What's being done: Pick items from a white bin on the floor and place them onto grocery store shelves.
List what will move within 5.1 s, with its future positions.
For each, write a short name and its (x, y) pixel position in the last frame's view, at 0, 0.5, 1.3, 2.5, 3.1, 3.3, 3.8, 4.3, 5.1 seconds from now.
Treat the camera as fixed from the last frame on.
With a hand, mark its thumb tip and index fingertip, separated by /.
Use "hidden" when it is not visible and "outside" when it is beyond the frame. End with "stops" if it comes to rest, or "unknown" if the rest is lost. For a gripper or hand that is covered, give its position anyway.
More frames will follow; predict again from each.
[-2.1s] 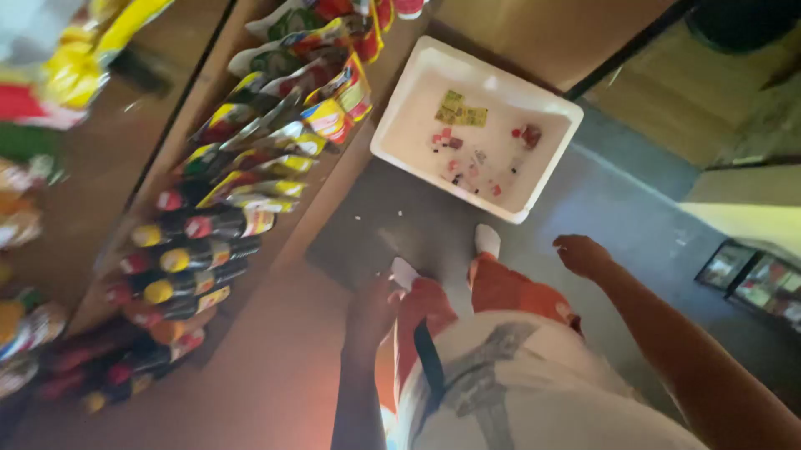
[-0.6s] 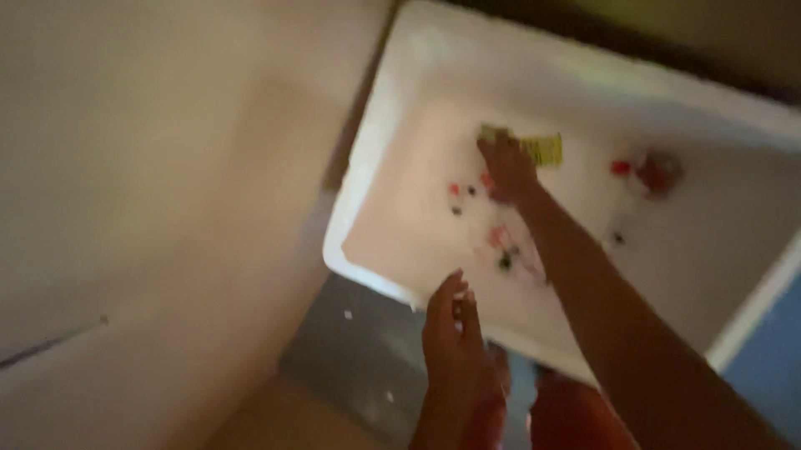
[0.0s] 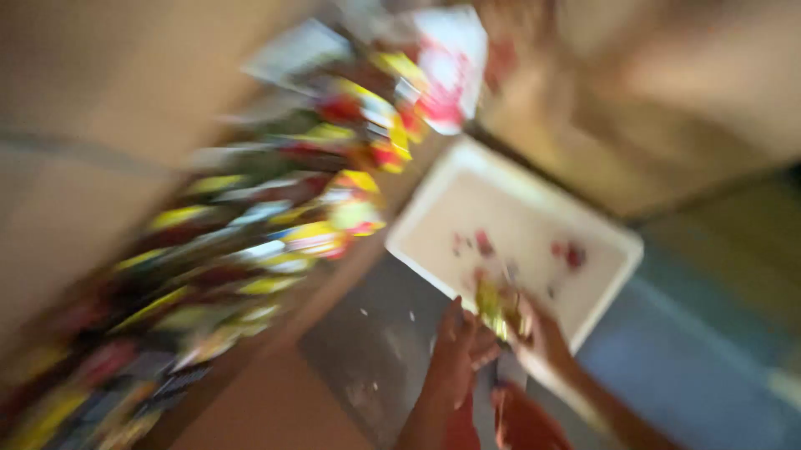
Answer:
yellow Magic Sarap sachet strip: (497, 307) outside outside outside outside outside outside outside outside
yellow Magic Sarap sachets: (489, 304) outside outside outside outside outside outside outside outside
left hand: (469, 308)/(465, 294) outside unknown
right hand: (503, 319)/(508, 287) outside unknown

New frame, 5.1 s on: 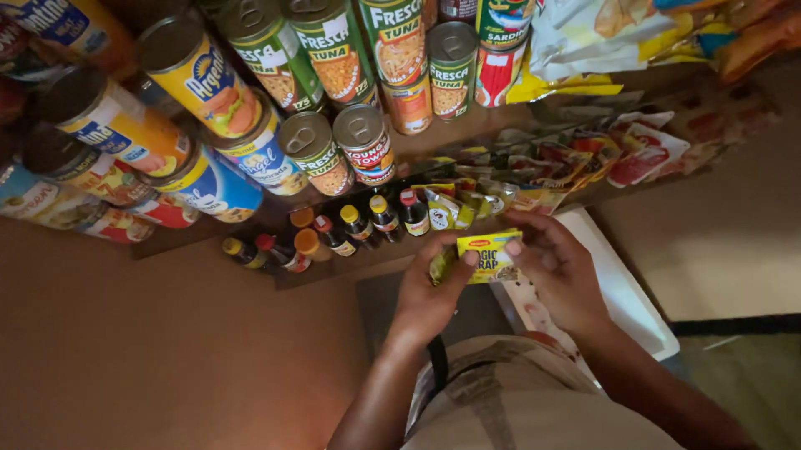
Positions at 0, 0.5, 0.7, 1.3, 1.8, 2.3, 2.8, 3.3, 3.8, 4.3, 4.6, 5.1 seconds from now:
yellow Magic Sarap sachet strip: (488, 256) (478, 261) (462, 263) (444, 259) (451, 268) (442, 277) (446, 275) (452, 276) (454, 269) (449, 271) stops
yellow Magic Sarap sachets: (441, 265) (432, 267) (415, 269) (396, 282) (402, 285) (401, 288) (400, 284) (408, 287) (401, 284) (397, 287) (401, 290) (402, 297)
left hand: (474, 257)/(469, 244) (466, 254)/(461, 245) (447, 254)/(437, 252) (435, 277)/(432, 269) (436, 279)/(438, 268) (435, 285)/(435, 276) (435, 272)/(440, 270) (443, 282)/(442, 268) (437, 281)/(434, 271) (436, 286)/(433, 270) (439, 286)/(432, 266) (444, 292)/(441, 262)
right hand: (514, 246)/(514, 218) (500, 251)/(496, 246) (471, 264)/(470, 248) (485, 259)/(482, 249) (487, 265)/(479, 275) (470, 282)/(471, 286) (469, 272)/(468, 273) (466, 274)/(467, 268) (467, 269)/(474, 247) (479, 273)/(478, 263) (483, 276)/(486, 264) (480, 284)/(483, 272)

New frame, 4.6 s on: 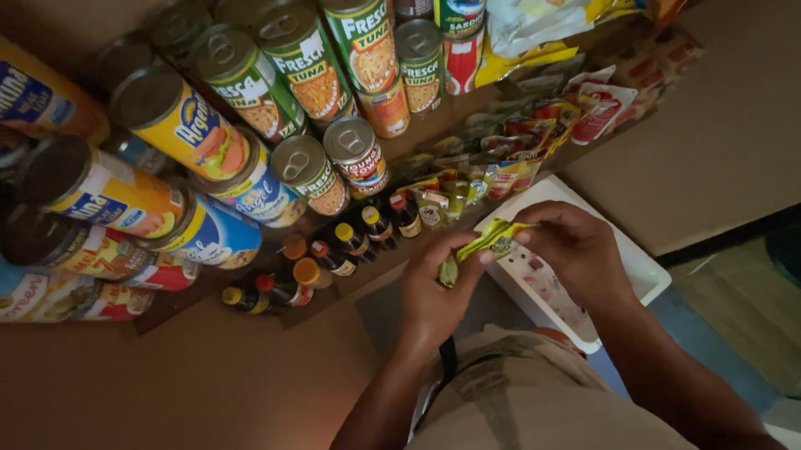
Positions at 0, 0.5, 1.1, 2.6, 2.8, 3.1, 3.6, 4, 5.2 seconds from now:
right hand: (521, 236)/(520, 225) (521, 245)/(520, 232) (514, 248)/(513, 240) unknown

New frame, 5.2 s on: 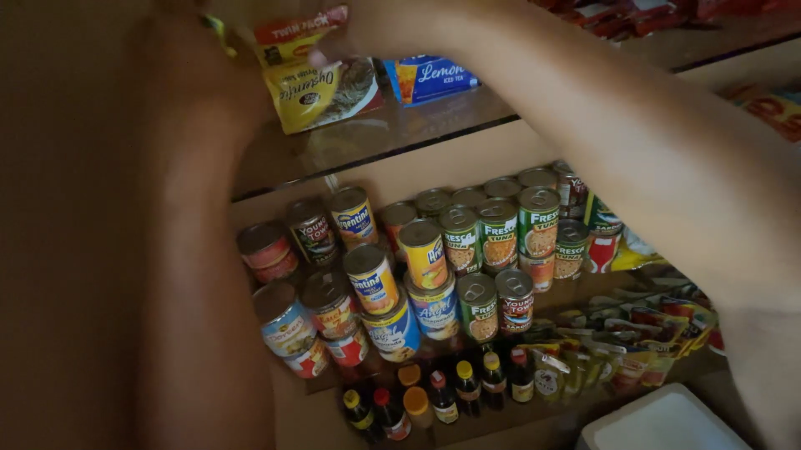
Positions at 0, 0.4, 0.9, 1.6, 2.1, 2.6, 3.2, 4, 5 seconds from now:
yellow Magic Sarap sachets: (220, 34) (317, 72) (577, 82) (521, 29) outside outside outside outside (318, 18)
left hand: (244, 44)/(223, 27) outside/(346, 18) (577, 105)/(556, 87) outside outside (546, 42)/outside (496, 9)/outside (323, 75)/(282, 7) (301, 107)/(286, 61)
right hand: (316, 64)/(313, 20) (404, 83)/(406, 48) (623, 85)/(611, 58) (522, 52)/(534, 25) (584, 33)/outside outside (588, 36)/outside outside (305, 1)/outside

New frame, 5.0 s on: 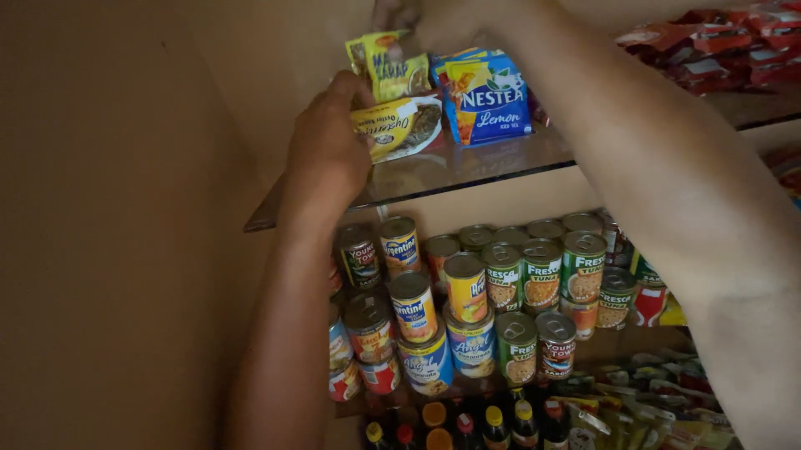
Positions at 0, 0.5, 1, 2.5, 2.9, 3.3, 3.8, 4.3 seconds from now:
yellow Magic Sarap sachets: (390, 67) (383, 94) (383, 96) (404, 92) stops
yellow oyster sauce pouch: (396, 129) (400, 130) (398, 130) (403, 127) (399, 126) (402, 126) (400, 126) (415, 129)
left hand: (369, 139)/(363, 100) (364, 134)/(358, 94) (366, 139)/(354, 92) (382, 139)/(357, 94) (394, 145)/(359, 100) (402, 158)/(354, 79) (400, 155)/(351, 76) (401, 109)/(345, 35)
right hand: (381, 55)/(381, 39) (399, 103)/(390, 90) (397, 95)/(390, 87) (487, 131)/(432, 67) (492, 136)/(435, 63) (496, 134)/(437, 72) (491, 139)/(439, 81) (491, 69)/(516, 63)

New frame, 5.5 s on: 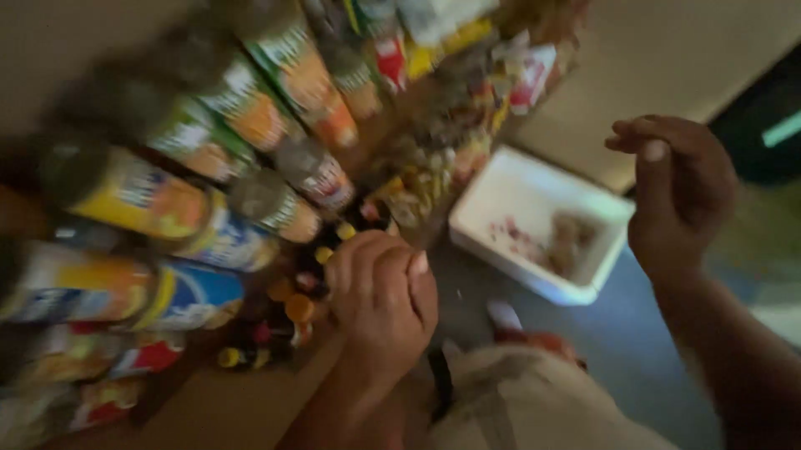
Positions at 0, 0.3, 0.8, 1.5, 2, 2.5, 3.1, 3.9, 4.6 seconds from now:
beige and red sachet strip: (569, 243) (569, 243) (569, 243) (569, 243) (569, 243) (579, 215) (600, 201) (652, 193) (634, 204)
left hand: (424, 252)/(412, 248) (485, 268)/(472, 274) (498, 275)/(492, 265) (543, 265)/(536, 264) (545, 257)/(542, 255) (543, 244)/(539, 243) (561, 231)/(551, 233) (605, 201)/(588, 190) (588, 196)/(578, 197)
right hand: (647, 142)/(636, 135) (620, 218)/(614, 211) (648, 264)/(649, 258) (630, 257)/(629, 255) (571, 264)/(575, 264) (567, 252)/(567, 240) (597, 242)/(589, 221) (627, 207)/(624, 187) (628, 215)/(619, 213)

